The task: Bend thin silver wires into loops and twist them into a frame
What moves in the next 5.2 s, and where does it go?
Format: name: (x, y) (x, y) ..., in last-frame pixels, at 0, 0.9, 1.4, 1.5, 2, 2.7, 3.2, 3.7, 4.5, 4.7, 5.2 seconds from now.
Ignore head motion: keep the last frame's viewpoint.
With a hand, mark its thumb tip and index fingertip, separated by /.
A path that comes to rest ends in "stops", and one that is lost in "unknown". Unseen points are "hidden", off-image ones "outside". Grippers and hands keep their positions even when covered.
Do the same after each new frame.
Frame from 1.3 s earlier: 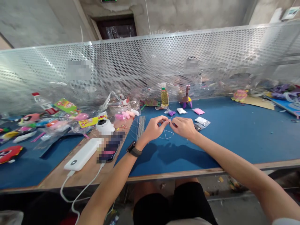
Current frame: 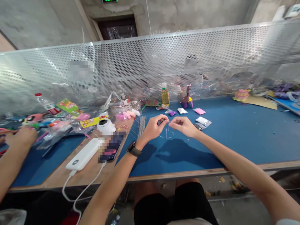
right hand: (169, 125)/(172, 128) (170, 122)/(168, 121) (173, 123)/(167, 123) (172, 122)/(168, 121) (172, 120)/(171, 124) (170, 124)/(170, 125) (171, 122)/(174, 127) (173, 122)/(174, 125) (171, 121)/(172, 122) stops

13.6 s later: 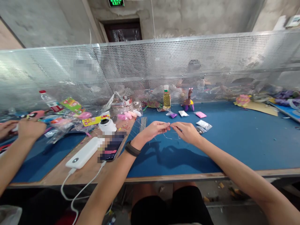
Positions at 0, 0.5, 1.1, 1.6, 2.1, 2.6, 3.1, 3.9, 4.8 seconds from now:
right hand: (173, 128)/(169, 129) (173, 124)/(172, 126) (174, 123)/(173, 125) (175, 125)/(171, 125) (173, 125)/(172, 128) (174, 125)/(172, 127) (173, 129)/(170, 129) (175, 122)/(174, 126) (174, 125)/(173, 127)

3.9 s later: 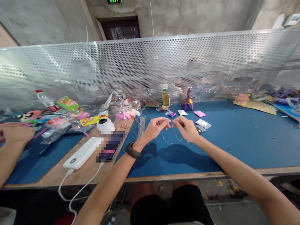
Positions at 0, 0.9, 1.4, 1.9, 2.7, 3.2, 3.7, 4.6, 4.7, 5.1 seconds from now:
thin silver wire frame: (172, 134) (175, 135) (175, 135) (175, 134) (174, 132) (172, 136) (173, 136) (174, 136) (174, 136) (169, 128)
left hand: (170, 121)/(171, 124) (172, 126)/(170, 128) (171, 125)/(168, 129) (169, 126)/(168, 130) (170, 125)/(170, 128) (170, 121)/(169, 124) (169, 122)/(169, 123) (170, 123)/(171, 124) (170, 123)/(172, 123) (161, 115)/(162, 119)

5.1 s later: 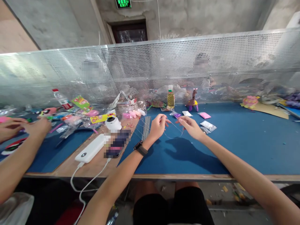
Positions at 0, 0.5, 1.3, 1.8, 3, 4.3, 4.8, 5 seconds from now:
thin silver wire frame: (173, 129) (172, 122) (176, 125) (179, 128) (171, 119) (167, 118) stops
left hand: (167, 115)/(167, 119) (169, 116)/(171, 119) (174, 125)/(170, 129) (178, 129)/(177, 130) (172, 118)/(175, 121) (167, 115)/(171, 119) stops
right hand: (179, 120)/(177, 121) (180, 119)/(178, 123) (182, 119)/(179, 122) (182, 118)/(179, 121) (183, 116)/(177, 120) (177, 128)/(175, 129) (175, 127)/(178, 127) (176, 125)/(180, 124)

